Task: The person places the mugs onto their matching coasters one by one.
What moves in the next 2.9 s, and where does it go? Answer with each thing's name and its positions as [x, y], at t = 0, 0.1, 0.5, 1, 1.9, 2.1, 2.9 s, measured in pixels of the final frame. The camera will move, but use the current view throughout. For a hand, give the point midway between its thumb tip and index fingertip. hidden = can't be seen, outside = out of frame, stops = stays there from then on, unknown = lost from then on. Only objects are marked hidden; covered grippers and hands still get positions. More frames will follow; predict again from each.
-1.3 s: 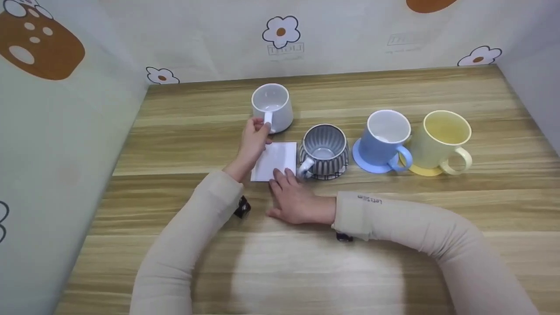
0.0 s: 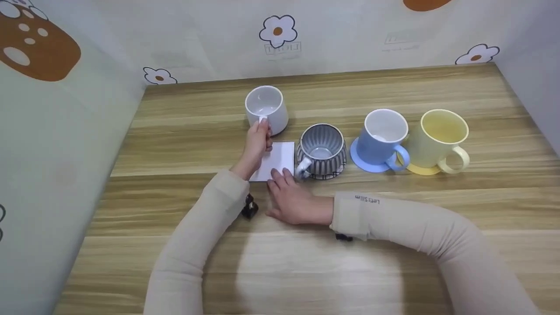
white ceramic mug: [266, 110] [264, 110] [260, 112] [262, 120] [265, 141] [266, 143] [267, 147]
left hand: [264, 126] [262, 127] [258, 130] [257, 140] [256, 161] [257, 163] [258, 167]

